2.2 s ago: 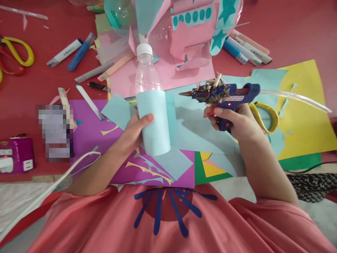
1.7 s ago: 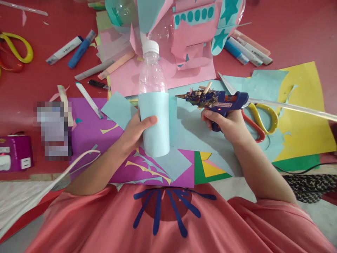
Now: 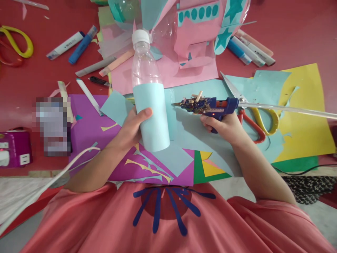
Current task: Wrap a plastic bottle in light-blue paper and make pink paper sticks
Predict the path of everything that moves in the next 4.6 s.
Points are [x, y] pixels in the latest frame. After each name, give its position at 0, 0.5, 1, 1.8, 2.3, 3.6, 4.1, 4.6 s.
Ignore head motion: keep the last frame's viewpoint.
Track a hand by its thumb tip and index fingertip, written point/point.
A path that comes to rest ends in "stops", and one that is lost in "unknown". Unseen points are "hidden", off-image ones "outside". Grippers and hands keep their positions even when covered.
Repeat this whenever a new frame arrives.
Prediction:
plastic bottle wrapped in light-blue paper: [150, 97] [144, 93] [139, 90] [126, 82] [121, 79] [151, 96] [155, 99] [149, 95]
dark blue hot glue gun: [210, 107] [206, 110] [205, 113] [202, 116] [202, 117] [214, 108] [218, 104] [223, 100]
left hand: [155, 105]/[156, 106] [149, 102]/[152, 102] [141, 97]/[148, 96] [130, 92]/[134, 90] [126, 89]/[131, 88] [157, 108]/[158, 107] [162, 117]/[161, 110] [154, 109]/[157, 106]
right hand: [199, 119]/[207, 121] [196, 121]/[199, 123] [194, 124]/[202, 127] [194, 126]/[195, 126] [195, 126]/[198, 128] [201, 118]/[206, 122] [203, 114]/[210, 121] [208, 112]/[209, 115]

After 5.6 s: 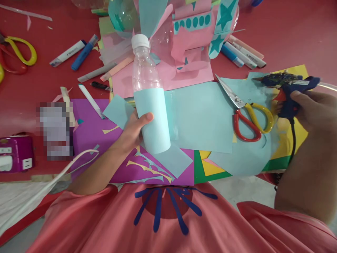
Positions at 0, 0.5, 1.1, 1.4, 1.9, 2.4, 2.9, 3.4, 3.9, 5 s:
plastic bottle wrapped in light-blue paper: [150, 100] [149, 100] [152, 104] [150, 102] [160, 110] [155, 108] [140, 98] [137, 95] [151, 103] [164, 116]
left hand: [154, 111]/[156, 107] [152, 108]/[157, 108] [149, 108]/[161, 110] [147, 105]/[162, 109] [160, 114]/[170, 119] [150, 106]/[165, 114] [133, 93]/[154, 99] [131, 93]/[151, 96] [146, 104]/[165, 109] [157, 118]/[177, 124]

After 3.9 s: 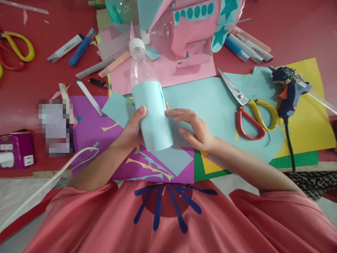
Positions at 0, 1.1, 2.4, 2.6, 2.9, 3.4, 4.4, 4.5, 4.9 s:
plastic bottle wrapped in light-blue paper: [149, 99] [162, 113] [153, 106] [148, 101] [137, 91] [150, 94] [178, 69] stops
light-blue paper strip: [167, 155] [167, 155] [167, 155] [167, 155] [167, 155] [167, 155] [167, 155] [167, 155] [157, 135]
left hand: [144, 101]/[164, 106] [154, 115]/[176, 121] [143, 97]/[166, 110] [137, 94]/[161, 104] [126, 88]/[152, 94] [145, 100]/[156, 96] [139, 97]/[141, 94] [135, 97]/[134, 93] [132, 100]/[135, 93]
right hand: [179, 131]/[171, 125] [189, 117]/[175, 102] [182, 123]/[163, 113] [177, 131]/[158, 123] [173, 148]/[154, 135] [169, 145]/[170, 109] [198, 102]/[191, 102] [202, 96]/[197, 88] [182, 116]/[173, 111]

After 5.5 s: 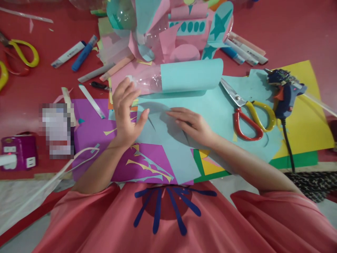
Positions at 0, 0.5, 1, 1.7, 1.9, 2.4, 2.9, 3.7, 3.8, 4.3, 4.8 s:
light-blue paper strip: [166, 130] [182, 92] [178, 96] [174, 104] [168, 107] [168, 112] stops
left hand: [149, 114]/[141, 92] [157, 119]/[171, 110] [163, 127]/[167, 120] [147, 112]/[155, 101] [147, 109]/[152, 100] [148, 116]/[145, 91] [151, 111]/[141, 88] [148, 108]/[142, 99] stops
right hand: [177, 121]/[163, 116] [197, 101]/[189, 84] [193, 105]/[184, 90] [197, 100]/[201, 77] [190, 103]/[191, 91] [189, 104]/[192, 108] [186, 105]/[190, 108] [184, 106]/[197, 116] [185, 106]/[197, 116] stops

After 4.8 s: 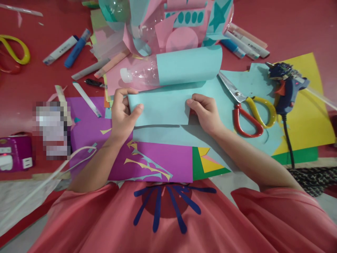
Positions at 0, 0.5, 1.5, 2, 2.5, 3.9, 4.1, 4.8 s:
light-blue paper strip: [162, 108] [163, 109] [171, 112] [179, 107] [177, 106] [180, 105] stops
left hand: [146, 106]/[135, 97] [148, 106]/[136, 97] [152, 109]/[137, 95] [151, 109]/[149, 107] [149, 108]/[150, 107] [153, 114]/[151, 98] [154, 114]/[151, 98] [154, 117]/[152, 94]
right hand: [184, 101]/[196, 112] [186, 101]/[196, 112] [198, 103]/[207, 116] [204, 94]/[213, 112] [202, 94]/[212, 111] [205, 91]/[219, 109] [206, 90]/[221, 108] [207, 89]/[220, 107]

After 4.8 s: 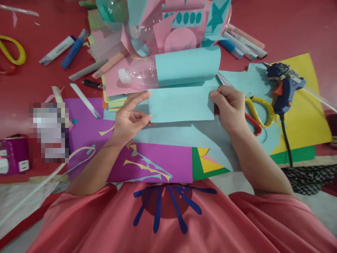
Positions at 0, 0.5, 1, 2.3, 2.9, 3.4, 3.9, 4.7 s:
light-blue paper strip: [182, 105] [182, 105] [180, 103] [177, 133] [158, 102] [161, 101] [163, 107] [166, 112]
scissors with red and yellow handles: [246, 102] [246, 102] [246, 102] [246, 102] [246, 102] [241, 103] [245, 126] [219, 131]
left hand: [153, 118]/[150, 95] [154, 119]/[150, 93] [153, 122]/[150, 90] [163, 137]/[166, 137] [157, 118]/[156, 97] [158, 123]/[157, 99] [159, 126]/[159, 103] [158, 131]/[162, 105]
right hand: [206, 90]/[219, 107] [206, 90]/[219, 107] [204, 94]/[216, 106] [206, 94]/[211, 109] [233, 103]/[229, 97] [240, 121]/[248, 96] [237, 134]/[245, 127] [212, 138]/[214, 127]

